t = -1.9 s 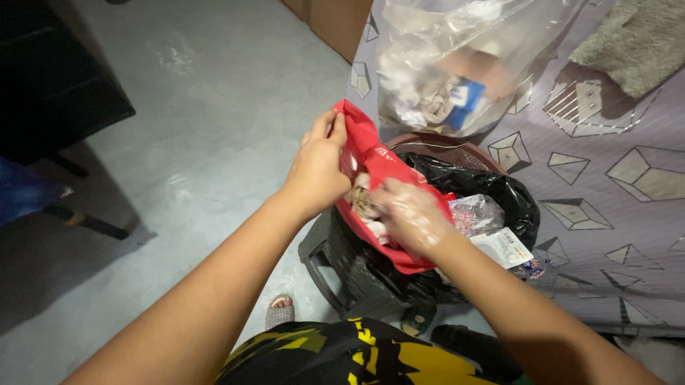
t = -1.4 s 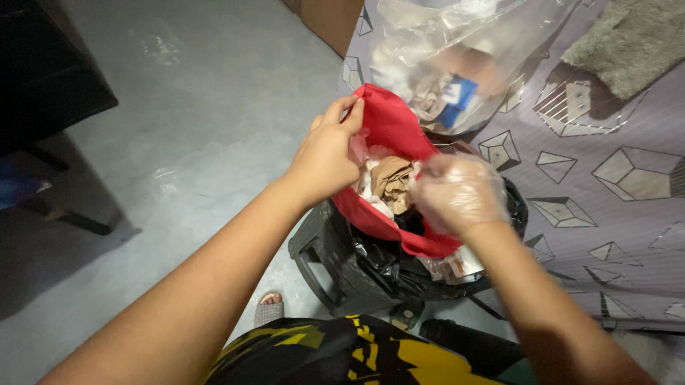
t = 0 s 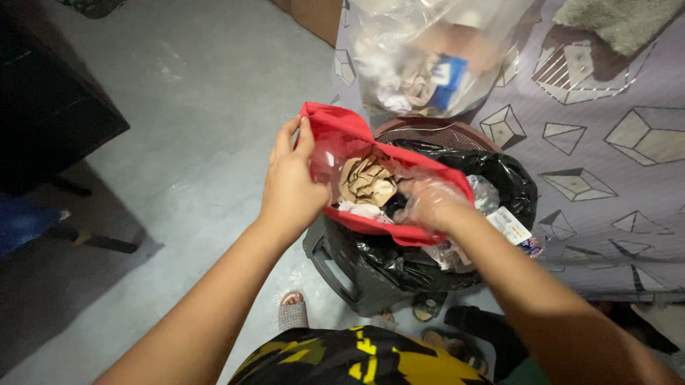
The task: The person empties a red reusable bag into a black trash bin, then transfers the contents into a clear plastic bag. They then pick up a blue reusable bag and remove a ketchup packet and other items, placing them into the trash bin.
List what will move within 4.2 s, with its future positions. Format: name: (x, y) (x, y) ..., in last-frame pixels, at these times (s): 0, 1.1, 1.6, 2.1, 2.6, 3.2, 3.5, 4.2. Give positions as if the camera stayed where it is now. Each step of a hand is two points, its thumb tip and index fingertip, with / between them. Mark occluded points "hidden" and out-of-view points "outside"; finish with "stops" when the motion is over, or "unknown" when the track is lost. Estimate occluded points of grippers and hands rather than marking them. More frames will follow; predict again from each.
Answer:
red reusable bag: (383, 176) (379, 186) (376, 178) (372, 182) (371, 184) (380, 186) stops
crumpled brown paper: (366, 181) (366, 181) (380, 202) (363, 212) stops
white tissue with yellow stain: hidden hidden hidden (349, 189) (349, 178) (350, 181) (353, 141) (410, 146)
left hand: (321, 178)/(305, 116) (333, 160)/(337, 138) (333, 165)/(327, 127) (320, 157)/(318, 124) (314, 161)/(318, 125) (326, 155)/(329, 129) (319, 163)/(325, 131) (329, 166)/(327, 130)
right hand: (398, 218)/(403, 200) (400, 169)/(390, 165) (397, 207)/(387, 184) (361, 186)/(341, 177) (375, 206)/(362, 189) (363, 200)/(369, 181) (363, 163)/(376, 155) (430, 157)/(432, 155)

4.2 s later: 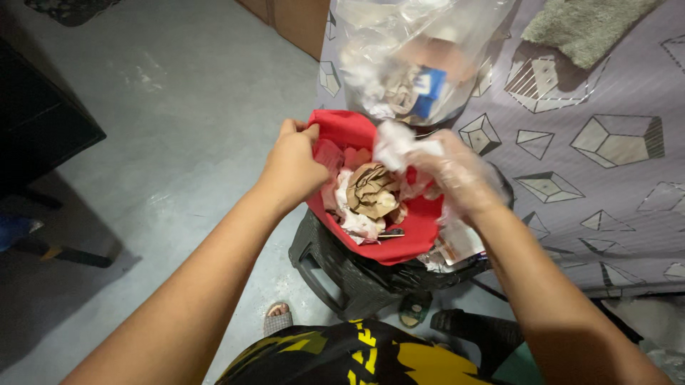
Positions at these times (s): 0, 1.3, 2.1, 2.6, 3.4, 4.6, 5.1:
red reusable bag: (375, 187) (366, 184) (375, 176) (377, 167) (379, 167) stops
white tissue with yellow stain: (398, 147) hidden (471, 188) stops
left hand: (322, 166)/(319, 133) (299, 159)/(292, 127) (305, 183)/(316, 149) (306, 179)/(310, 139) (316, 180)/(323, 142) (313, 171)/(309, 125) (337, 166)/(318, 133)
right hand: (418, 157)/(419, 156) (461, 193)/(465, 182) (367, 191)/(365, 175) (341, 201)/(335, 183) (394, 194)/(377, 162) (404, 200)/(404, 200) (355, 202)/(353, 198)

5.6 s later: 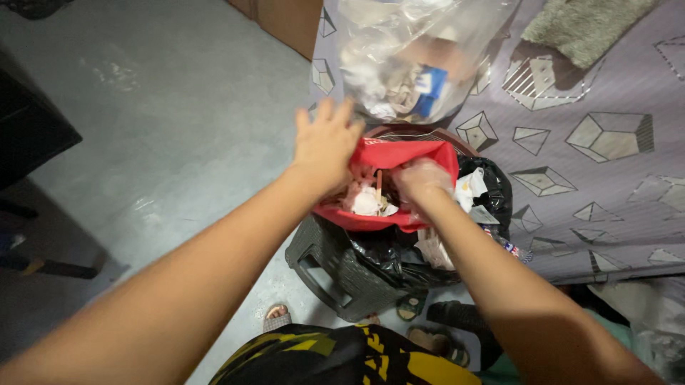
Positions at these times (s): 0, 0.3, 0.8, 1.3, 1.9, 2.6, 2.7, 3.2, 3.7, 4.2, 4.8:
red reusable bag: (385, 182) (371, 173) (370, 164) (372, 156) (376, 170) (396, 169) (398, 169) (386, 162) (377, 168) (372, 178) (370, 162)
black scrap: hidden hidden hidden hidden (387, 186) (481, 164) (497, 179) hidden hidden hidden hidden
left hand: (338, 173)/(357, 127) (359, 116)/(349, 113) (366, 92)/(354, 93) (350, 74)/(340, 82) (350, 135)/(341, 95) (372, 180)/(367, 146) (374, 188)/(367, 149) (333, 194)/(325, 146) (341, 187)/(325, 146) (322, 204)/(314, 173) (327, 202)/(321, 170)
right hand: (402, 175)/(409, 187) (368, 193)/(364, 188) (406, 169)/(404, 164) (410, 204)/(424, 197) (395, 157)/(403, 160) (499, 172)/(512, 154) (511, 184)/(526, 168) (376, 207)/(375, 157) (351, 156)/(357, 138) (372, 217)/(381, 188) (367, 140)/(356, 149)

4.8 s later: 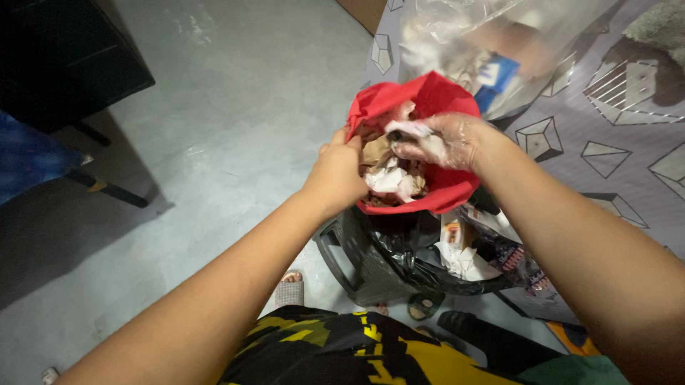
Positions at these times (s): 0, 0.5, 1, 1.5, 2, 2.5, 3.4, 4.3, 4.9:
red reusable bag: (415, 144) (420, 143) (418, 165) (421, 151) (417, 150) (417, 149) (414, 142) (411, 157) (421, 137)
black scrap: hidden hidden hidden (428, 175) (426, 179) (515, 145) hidden hidden hidden
left hand: (361, 177)/(362, 143) (358, 178)/(363, 140) (363, 183)/(365, 144) (355, 172)/(360, 134) (351, 171)/(355, 135) (361, 145)/(350, 113) (356, 139)/(329, 69) (362, 160)/(355, 89) (377, 150)/(366, 76)
right hand: (418, 122)/(403, 129) (427, 174)/(413, 169) (402, 196)/(420, 196) (452, 158)/(443, 141) (435, 159)/(446, 131) (572, 137)/(594, 115) (527, 174)/(522, 163) (387, 165)/(389, 162) (374, 143)/(374, 129)

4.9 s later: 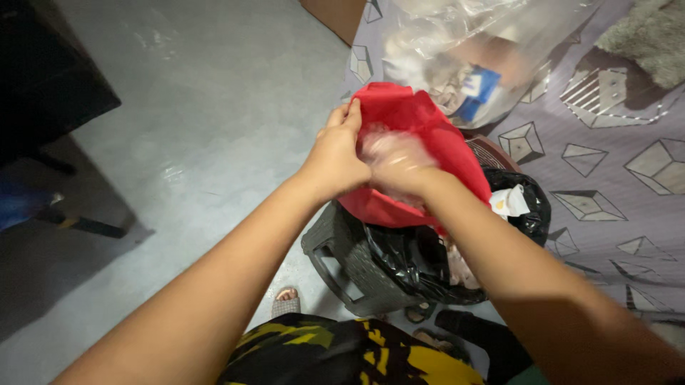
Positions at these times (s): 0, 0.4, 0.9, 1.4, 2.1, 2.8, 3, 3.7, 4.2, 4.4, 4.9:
red reusable bag: (409, 155) (402, 154) (400, 150) (402, 154) (416, 168) (399, 168) (394, 167) (403, 170) stops
small white stick: hidden hidden hidden hidden hidden hidden hidden (417, 145) (417, 183) (443, 177) (512, 159)
left hand: (366, 170)/(351, 97) (357, 169)/(342, 104) (356, 167)/(345, 102) (359, 158)/(352, 92) (384, 163)/(368, 96) (364, 161)/(351, 95) (360, 162)/(349, 97) (361, 160)/(348, 98) (360, 161)/(349, 96) (356, 159)/(346, 98) (359, 158)/(343, 94)
right hand: (362, 161)/(361, 146) (430, 172)/(422, 157) (435, 160)/(436, 148) (388, 167)/(380, 163) (419, 179)/(426, 173) (382, 164)/(388, 165) (379, 156)/(383, 158) (447, 152)/(433, 145) (421, 180)/(422, 174) (418, 191)/(426, 180) (522, 185)/(516, 191)

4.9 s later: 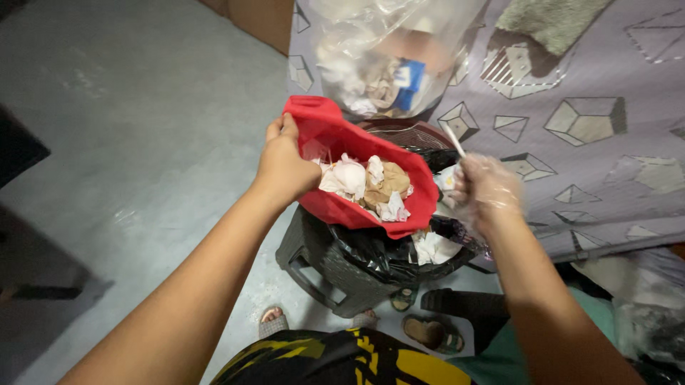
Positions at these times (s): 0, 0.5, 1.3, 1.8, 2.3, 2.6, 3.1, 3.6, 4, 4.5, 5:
red reusable bag: (362, 171) (370, 161) (376, 94) (419, 64) outside outside outside outside outside (397, 13) (391, 4)
clear plastic bag of trash: (392, 56) (392, 56) (392, 56) (392, 56) (367, 50) (364, 29) (352, 30) (363, 25) (372, 33) (372, 9) (387, 5)
left hand: (313, 166)/(285, 108) (320, 157)/(316, 139) (408, 36)/(413, 3) outside outside outside outside outside outside outside outside
right hand: (466, 160)/(463, 167) (423, 179)/(422, 182) (409, 79)/outside (472, 18)/(500, 31) outside outside outside outside outside (425, 24)/(432, 27) outside/(423, 6)

